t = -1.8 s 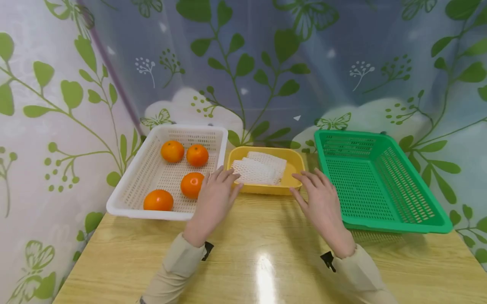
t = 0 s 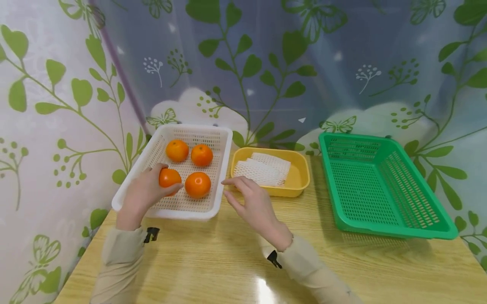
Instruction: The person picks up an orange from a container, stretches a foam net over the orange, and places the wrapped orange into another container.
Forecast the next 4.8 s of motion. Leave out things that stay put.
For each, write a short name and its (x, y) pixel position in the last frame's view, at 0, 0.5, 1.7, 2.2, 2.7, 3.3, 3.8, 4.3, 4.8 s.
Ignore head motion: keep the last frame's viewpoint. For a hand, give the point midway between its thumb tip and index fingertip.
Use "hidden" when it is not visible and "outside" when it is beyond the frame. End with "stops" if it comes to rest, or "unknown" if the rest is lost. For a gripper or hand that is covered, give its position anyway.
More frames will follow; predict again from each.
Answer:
orange: (170, 180) (200, 174) (258, 179) (273, 189) (272, 206) (271, 214) (270, 217) (270, 222) (271, 224)
left hand: (178, 176) (209, 171) (259, 180) (275, 188) (273, 203) (272, 211) (273, 214) stops
right hand: (225, 186) (219, 180) (260, 171) (276, 177) (273, 200) (270, 209) (271, 210) (272, 169) (268, 170)

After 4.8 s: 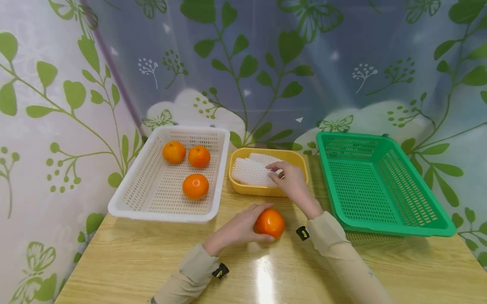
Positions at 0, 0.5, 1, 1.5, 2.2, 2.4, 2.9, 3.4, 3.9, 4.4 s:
white foam net: (253, 172) (260, 156) (272, 154) (285, 164) (281, 173) (283, 181) (278, 195) (280, 198) (273, 215) (271, 220)
left hand: (272, 217) (273, 213) (269, 186) (263, 180) (264, 180) (270, 183) (274, 188) (270, 190) (262, 202) (259, 205)
right hand: (266, 170) (276, 161) (280, 166) (278, 179) (284, 177) (283, 179) (282, 189) (289, 189) (285, 201) (283, 209)

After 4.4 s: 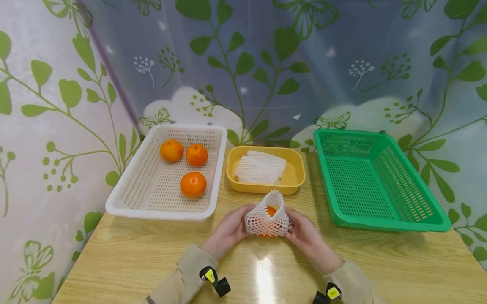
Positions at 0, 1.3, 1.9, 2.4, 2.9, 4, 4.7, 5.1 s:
orange: (267, 221) (266, 217) (269, 203) (268, 205) (266, 200) (259, 200) (274, 192) (276, 193)
white foam net: (267, 217) (265, 215) (269, 203) (268, 206) (267, 202) (262, 203) (273, 195) (275, 196)
left hand: (257, 203) (254, 200) (256, 186) (256, 186) (258, 185) (252, 184) (259, 181) (266, 177)
right hand: (281, 206) (274, 201) (281, 188) (276, 190) (277, 187) (275, 194) (274, 190) (277, 187)

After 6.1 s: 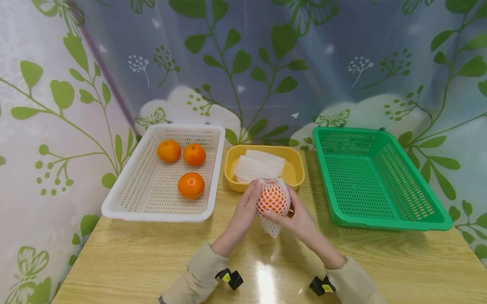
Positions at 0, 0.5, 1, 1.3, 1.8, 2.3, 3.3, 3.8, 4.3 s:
orange: (272, 198) (289, 192) (345, 175) (355, 180) (345, 193) (345, 194) (347, 197) stops
orange: (191, 185) (191, 185) (191, 185) (191, 185) (191, 185) (190, 185) (189, 179) (201, 166) (245, 182)
white foam net: (272, 201) (289, 195) (345, 176) (355, 180) (345, 191) (343, 192) (347, 198) stops
left hand: (263, 180) (267, 180) (260, 184) (236, 172) (202, 164) (194, 172) (193, 172) (204, 160) (247, 177)
right hand: (270, 194) (290, 185) (341, 168) (349, 173) (341, 189) (337, 186) (315, 177) (273, 188) (259, 186)

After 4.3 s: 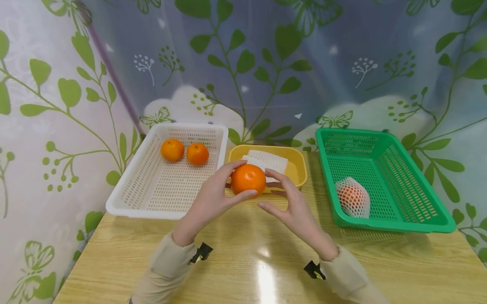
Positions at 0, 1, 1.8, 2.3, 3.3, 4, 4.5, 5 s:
orange: (248, 181) (268, 210) (266, 217) stops
white foam net: (263, 165) (263, 165) (263, 165) (263, 165) (258, 157) (277, 162) (268, 170) (275, 191)
left hand: (250, 176) (270, 203) (266, 207) (267, 207) (267, 203) (257, 175) (249, 171) (266, 178)
right hand: (262, 185) (267, 207) (274, 198) (273, 171) (274, 164) (273, 171) (269, 180) (273, 183)

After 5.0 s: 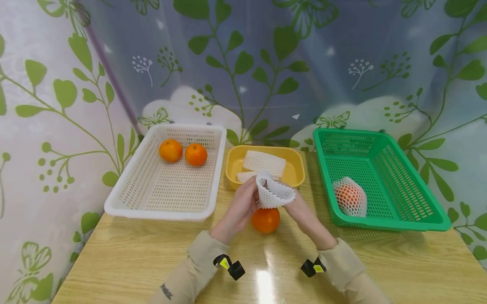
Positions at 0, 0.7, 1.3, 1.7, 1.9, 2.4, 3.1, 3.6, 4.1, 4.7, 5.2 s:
orange: (266, 219) (266, 219) (266, 219) (266, 219) (266, 219) (265, 217) (268, 205) (266, 205) (265, 199) (270, 194) (275, 192)
white foam net: (273, 191) (272, 190) (266, 204) (265, 212) (266, 213) (265, 216) (268, 207) (266, 206) (265, 202) (271, 195) (275, 193)
left hand: (264, 178) (267, 181) (259, 190) (256, 197) (256, 200) (252, 200) (253, 185) (257, 188) (257, 184) (257, 183) (264, 180)
right hand: (271, 183) (276, 184) (278, 193) (277, 198) (278, 198) (275, 203) (276, 192) (274, 189) (281, 187) (274, 189) (278, 185)

